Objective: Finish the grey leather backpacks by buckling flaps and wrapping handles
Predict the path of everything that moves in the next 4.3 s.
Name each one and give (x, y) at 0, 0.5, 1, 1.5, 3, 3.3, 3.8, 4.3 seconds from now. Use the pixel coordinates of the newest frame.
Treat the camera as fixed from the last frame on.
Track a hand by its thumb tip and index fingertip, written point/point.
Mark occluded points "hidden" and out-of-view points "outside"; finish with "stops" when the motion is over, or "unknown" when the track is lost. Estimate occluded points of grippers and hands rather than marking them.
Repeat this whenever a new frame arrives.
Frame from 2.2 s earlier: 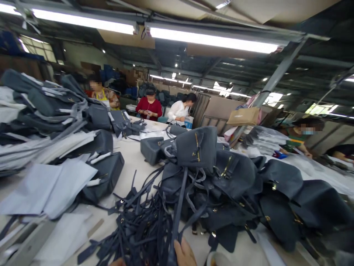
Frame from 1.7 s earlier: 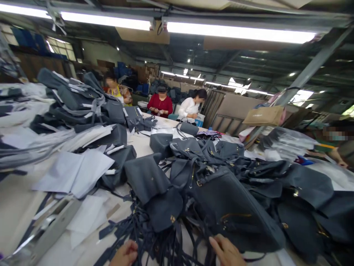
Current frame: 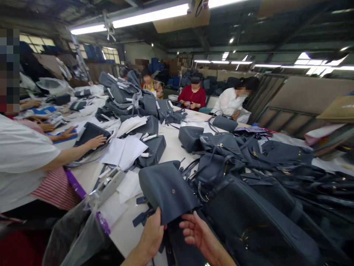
grey leather backpack with open flap and gold stud: (170, 201) (160, 211) (162, 216) (162, 216) (164, 216) (163, 214) (164, 209) (166, 204)
left hand: (162, 225)/(168, 214) (155, 217)/(157, 219) (159, 212)/(161, 216) (158, 222)/(156, 221) (150, 255)/(144, 265) (137, 258)/(137, 212) (151, 222)/(161, 201) (158, 186)/(167, 184)
right hand: (191, 213)/(183, 219) (175, 202)/(171, 200) (173, 211)/(170, 208) (174, 209)/(169, 211) (175, 209)/(170, 210) (168, 211)/(163, 207) (179, 226)/(177, 234) (171, 222)/(159, 248)

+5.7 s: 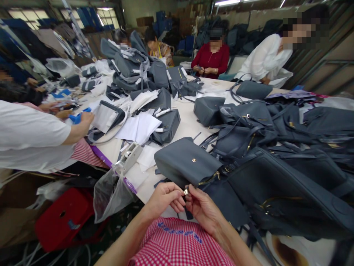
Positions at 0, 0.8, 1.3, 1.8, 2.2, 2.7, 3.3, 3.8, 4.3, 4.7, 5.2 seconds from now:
left hand: (183, 193)/(182, 196) (182, 198)/(186, 206) (186, 196)/(181, 201) (185, 195)/(182, 201) (187, 195)/(183, 204) (186, 195)/(183, 202) (188, 195)/(185, 204) (189, 198)/(186, 203) (181, 203)/(182, 202) (185, 199)/(186, 204) (184, 195)/(183, 200)
right hand: (189, 187)/(187, 190) (186, 191)/(186, 193) (186, 191)/(186, 192) (186, 190)/(185, 192) (185, 193)/(185, 194) (185, 191)/(185, 195) (185, 188)/(189, 197) (184, 189)/(188, 197) stops

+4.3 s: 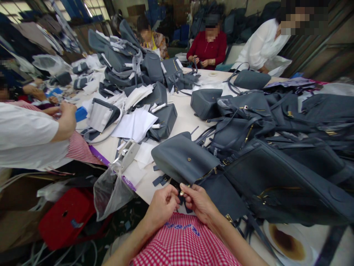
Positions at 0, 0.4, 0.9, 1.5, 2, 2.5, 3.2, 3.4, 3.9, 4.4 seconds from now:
left hand: (179, 199)/(179, 198) (182, 195)/(183, 200) (181, 192)/(180, 196) (186, 193)/(183, 203) (182, 195)/(181, 201) (184, 189)/(181, 194) (181, 194)/(180, 194) (184, 190)/(182, 199) (183, 189)/(178, 198) (182, 192)/(180, 196)

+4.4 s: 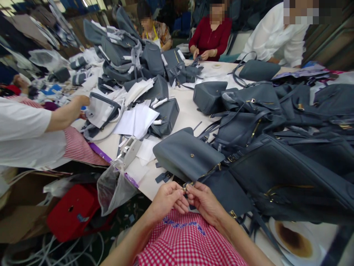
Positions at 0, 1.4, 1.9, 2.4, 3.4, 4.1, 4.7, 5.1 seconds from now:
left hand: (185, 191)/(183, 194) (313, 246)/(297, 252) (330, 257)/(321, 246) (217, 176)/(215, 182) (187, 189)/(185, 197) (183, 195)/(187, 196) (180, 192)/(180, 199) (188, 190)/(185, 197)

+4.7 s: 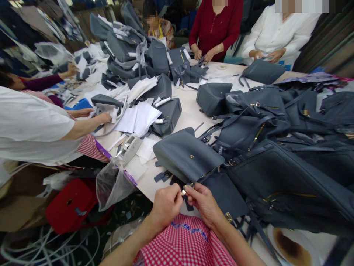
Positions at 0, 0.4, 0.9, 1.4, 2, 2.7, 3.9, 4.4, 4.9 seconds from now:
left hand: (178, 193)/(179, 199) (186, 191)/(183, 198) (184, 194)/(184, 200) (185, 192)/(183, 199) (185, 194)/(183, 197) (183, 193)/(182, 196) (158, 183)/(164, 186) (187, 193)/(184, 203) (183, 193)/(182, 196)

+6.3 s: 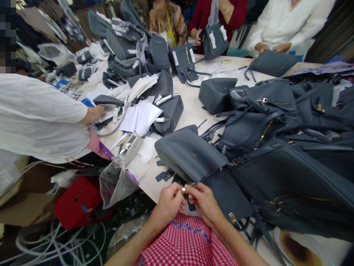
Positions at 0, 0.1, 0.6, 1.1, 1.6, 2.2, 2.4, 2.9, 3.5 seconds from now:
left hand: (184, 191)/(184, 196) (182, 192)/(184, 196) (181, 193)/(184, 199) (182, 194)/(186, 195) (173, 185)/(174, 191) (187, 192)/(184, 201) (184, 194)/(185, 203) (182, 197)/(185, 201) (179, 193)/(182, 190)

